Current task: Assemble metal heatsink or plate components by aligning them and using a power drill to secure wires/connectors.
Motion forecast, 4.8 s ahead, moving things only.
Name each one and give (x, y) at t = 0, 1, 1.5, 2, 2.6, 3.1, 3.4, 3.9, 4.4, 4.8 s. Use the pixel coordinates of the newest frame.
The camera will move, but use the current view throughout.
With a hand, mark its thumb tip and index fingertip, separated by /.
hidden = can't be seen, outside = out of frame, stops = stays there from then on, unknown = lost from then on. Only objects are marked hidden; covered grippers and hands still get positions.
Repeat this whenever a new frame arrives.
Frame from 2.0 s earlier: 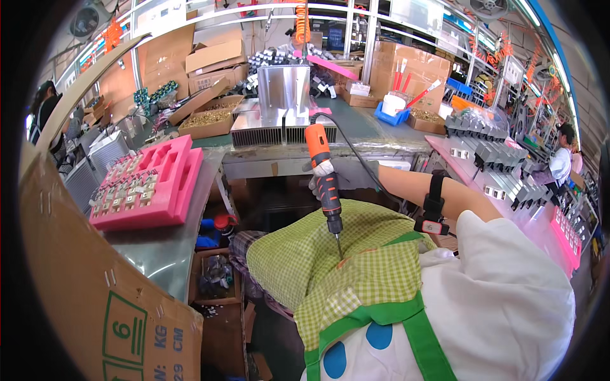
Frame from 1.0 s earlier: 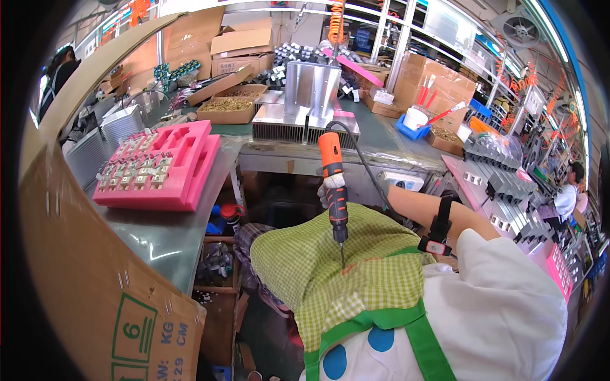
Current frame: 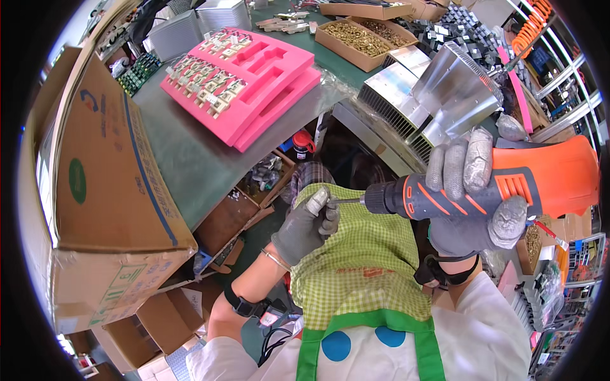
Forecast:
orange and black power drill: (486, 186) (430, 14) (376, 12) (363, 13) (359, 21) (355, 31) (364, 22) (454, 32) (488, 76) (400, 28)
left hand: (321, 189)/(332, 200) (342, 113)/(335, 94) (333, 120)/(337, 100) (336, 121)/(339, 103) (339, 119)/(341, 104) (335, 121)/(340, 107) (333, 124)/(341, 102) (335, 125)/(344, 102) (339, 121)/(342, 96) (339, 123)/(338, 97)
right hand: (521, 218)/(499, 108) (415, 6)/outside (345, 19)/(351, 18) (325, 34)/(332, 26) (323, 45)/(327, 32) (323, 52)/(329, 27) (330, 40)/(338, 32) (442, 30)/(418, 35) (476, 77)/(453, 65) (368, 33)/(374, 33)

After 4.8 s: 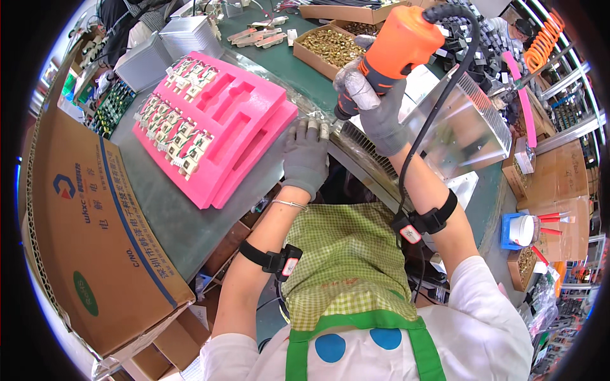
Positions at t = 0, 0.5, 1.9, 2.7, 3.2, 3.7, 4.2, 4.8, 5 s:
orange and black power drill: (389, 59) (362, 68) (531, 234) (499, 230) stops
finned aluminum heatsink: (462, 129) (462, 129) (462, 129) (455, 130) (447, 147) (458, 124) (448, 126) (445, 123) (449, 120)
finned aluminum heatsink: hidden hidden (478, 105) (467, 116) (458, 135) (464, 114) hidden hidden hidden
left hand: (322, 153)/(321, 124) (324, 155)/(324, 126) (321, 152)/(325, 120) (442, 137)/(420, 105) (424, 157)/(409, 130) (420, 135)/(404, 92) (419, 99)/(404, 90) (426, 106)/(416, 97) (428, 101)/(419, 95)
right hand: (345, 70)/(354, 66) (313, 102)/(323, 74) (526, 239)/(522, 221) (440, 175)/(469, 160) (439, 186)/(466, 168) (456, 160)/(468, 158) (458, 132)/(453, 170) (452, 137)/(453, 173) (455, 137)/(455, 171)

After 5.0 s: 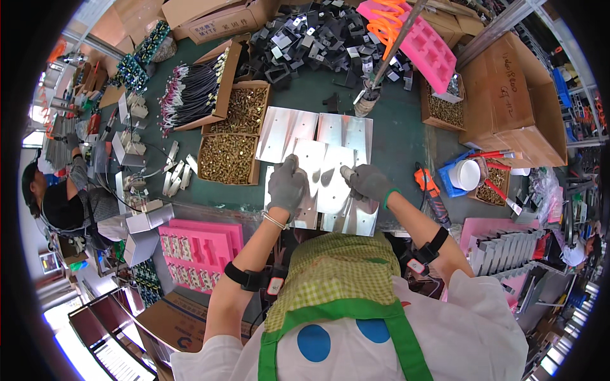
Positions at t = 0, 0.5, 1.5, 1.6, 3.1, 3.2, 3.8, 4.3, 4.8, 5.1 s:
finned aluminum heatsink: (321, 177) (320, 172) (316, 181) (315, 180) (421, 139) (413, 140) (401, 129) (403, 148) (404, 134) (396, 149)
left hand: (299, 170)/(294, 157) (284, 174)/(276, 163) (316, 205)/(318, 205) (316, 205)/(319, 203) (383, 221)/(388, 198) (373, 229)/(382, 209) (374, 229)/(379, 212) (423, 206)/(414, 186) (431, 209)/(428, 181) (381, 217)/(381, 202)
right hand: (341, 167)/(356, 191) (342, 167)/(358, 179) (313, 145)/(323, 139) (313, 147)/(324, 142) (429, 130)/(430, 110) (413, 121)/(417, 104) (399, 108)/(393, 104) (398, 126)/(391, 120) (398, 113)/(391, 111) (392, 126)/(387, 120)

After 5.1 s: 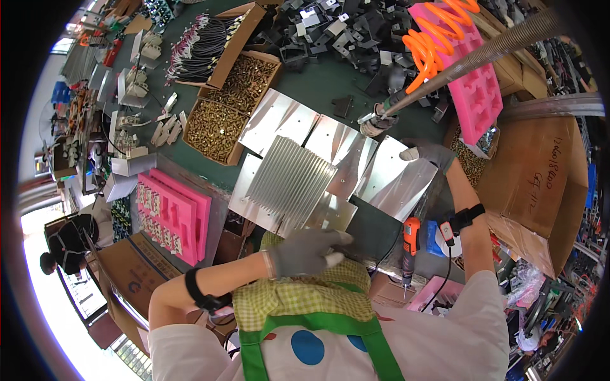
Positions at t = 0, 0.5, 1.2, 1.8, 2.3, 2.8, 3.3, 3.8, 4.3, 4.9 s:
finned aluminum heatsink: (291, 180) (291, 180) (291, 180) (315, 195) (342, 243) (370, 264) (385, 248) (373, 244) (375, 234) (372, 234)
finned aluminum heatsink: (278, 120) (284, 126) (288, 133) (282, 130) stops
left hand: (338, 256)/(346, 238) (284, 104)/(291, 86) (296, 116)/(299, 103) (303, 184)/(312, 150) (320, 261)/(336, 216) (328, 287)/(346, 295) (318, 260)/(342, 258) (329, 269)/(360, 263) (329, 269)/(357, 268) (344, 268)/(372, 267)
right hand: (399, 156)/(399, 143) (373, 155)/(380, 140) (334, 130)/(341, 120) (353, 202)/(346, 203) (396, 263)/(376, 240) (384, 275)/(381, 261) (394, 250)/(419, 243) (374, 239)/(389, 233) (387, 237)/(395, 231) (393, 241)/(400, 236)

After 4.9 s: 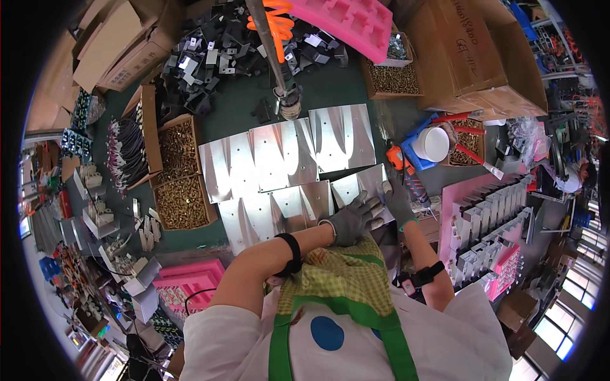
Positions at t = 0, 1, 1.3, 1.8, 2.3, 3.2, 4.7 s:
finned aluminum heatsink: (362, 193) (365, 196) (366, 198) (366, 200) (353, 202) stops
left hand: (361, 237)/(383, 220) (368, 224)/(376, 213) (366, 225)/(375, 214) (357, 230)/(370, 213) (328, 233)/(331, 206) (237, 149)/(226, 142) (88, 152)/(88, 146)
right hand: (385, 186)/(388, 178) (329, 120)/(335, 115) (329, 123)/(335, 115) (385, 171)/(389, 168) (367, 182)/(379, 178) (268, 143)/(266, 129) (350, 224)/(358, 208)

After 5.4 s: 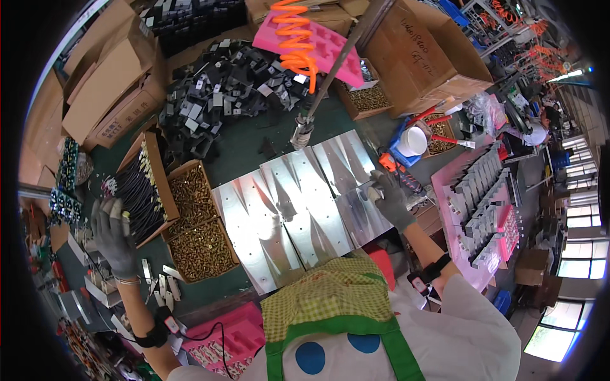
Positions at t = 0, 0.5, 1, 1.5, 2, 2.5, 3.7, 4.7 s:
black wire with connector: (125, 227) (287, 226) (289, 226) (290, 226) (292, 226) (276, 226) (236, 244) (252, 204)
red plastic stool: (383, 267) (383, 267) (366, 263) hidden hidden hidden hidden hidden
handful of small metal clips: hidden hidden hidden hidden hidden hidden (332, 166) (351, 161)
left hand: (120, 215)/(116, 197) (307, 233)/(307, 227) (307, 235)/(302, 225) (303, 237)/(302, 228) (310, 232)/(312, 226) (312, 237)/(312, 229) (244, 248)/(245, 235) (269, 201)/(271, 193)
right hand: (370, 191)/(375, 176) (398, 261)/(401, 262) (374, 287)/(383, 286) (370, 258)/(376, 256) (377, 247)/(377, 246) (362, 76)/(363, 68) (339, 157)/(335, 155) (358, 153)/(353, 152)

